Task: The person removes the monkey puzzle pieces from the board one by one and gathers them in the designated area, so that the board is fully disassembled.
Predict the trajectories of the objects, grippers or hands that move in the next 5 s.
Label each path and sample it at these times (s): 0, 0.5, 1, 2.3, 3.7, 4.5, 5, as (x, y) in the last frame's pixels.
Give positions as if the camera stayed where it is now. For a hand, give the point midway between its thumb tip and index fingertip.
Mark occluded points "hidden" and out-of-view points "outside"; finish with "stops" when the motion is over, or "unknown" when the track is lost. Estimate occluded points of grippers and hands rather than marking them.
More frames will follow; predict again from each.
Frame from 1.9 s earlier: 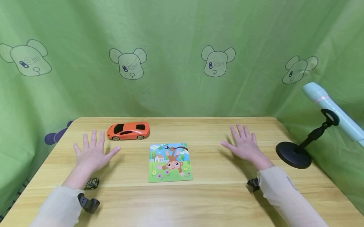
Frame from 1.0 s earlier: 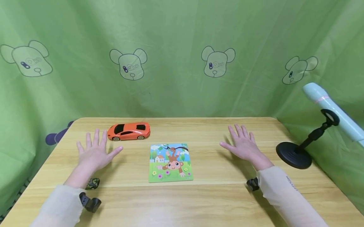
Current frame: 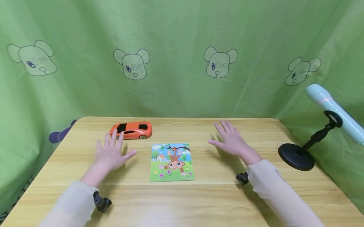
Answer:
puzzle piece with green leaves and sky: (160, 151) (160, 151) (160, 151) (160, 150) (179, 140) (203, 144) (203, 144)
left hand: (139, 140) (154, 146) (165, 152) (166, 156) unknown

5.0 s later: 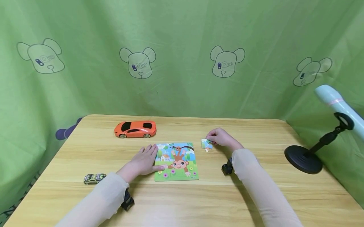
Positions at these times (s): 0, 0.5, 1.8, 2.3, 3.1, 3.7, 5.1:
puzzle piece with monkey tail on branch: (175, 150) (175, 150) (175, 150) (175, 150) (174, 150) (173, 148) (215, 142)
right hand: (215, 139) (215, 138) (192, 140) (180, 150) (178, 151) (182, 147) (226, 137)

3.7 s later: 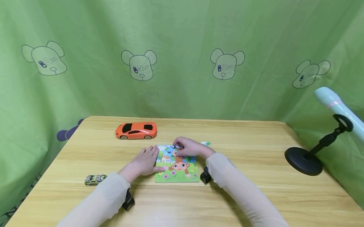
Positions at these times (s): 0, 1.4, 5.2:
puzzle piece with monkey tail on branch: (174, 149) (216, 143) (232, 147)
right hand: (183, 149) (226, 138) (193, 156)

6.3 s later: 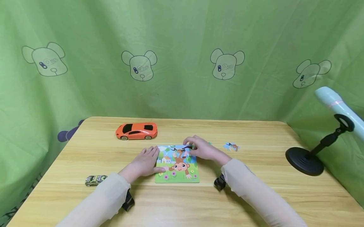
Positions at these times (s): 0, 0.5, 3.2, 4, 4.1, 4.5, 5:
puzzle piece with dark branch and sky: (189, 149) (193, 146) (258, 148) stops
right hand: (194, 148) (206, 142) (256, 132) (201, 144) (191, 150) (181, 158) (177, 161)

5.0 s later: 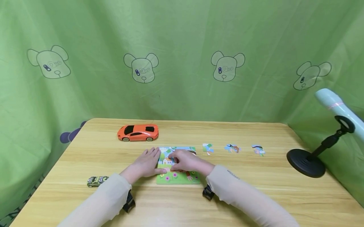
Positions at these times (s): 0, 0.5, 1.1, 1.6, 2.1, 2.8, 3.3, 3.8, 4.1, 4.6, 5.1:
puzzle piece with little house: (167, 163) (167, 163) (168, 161) (171, 160) (196, 156) (214, 165) stops
right hand: (178, 162) (178, 163) (179, 159) (183, 155) (207, 150) (223, 159) (223, 160) (223, 160) (220, 157) (199, 156) (189, 160)

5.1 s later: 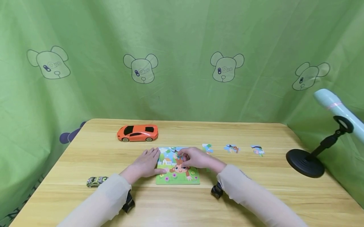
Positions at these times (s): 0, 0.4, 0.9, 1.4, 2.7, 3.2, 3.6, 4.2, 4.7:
puzzle piece with monkey face: (179, 165) (178, 165) (178, 165) (179, 163) (188, 160) (214, 160) (232, 164) (239, 167) (239, 168)
right hand: (188, 160) (186, 160) (186, 160) (187, 158) (199, 153) (226, 153) (243, 160) (249, 162) (249, 162)

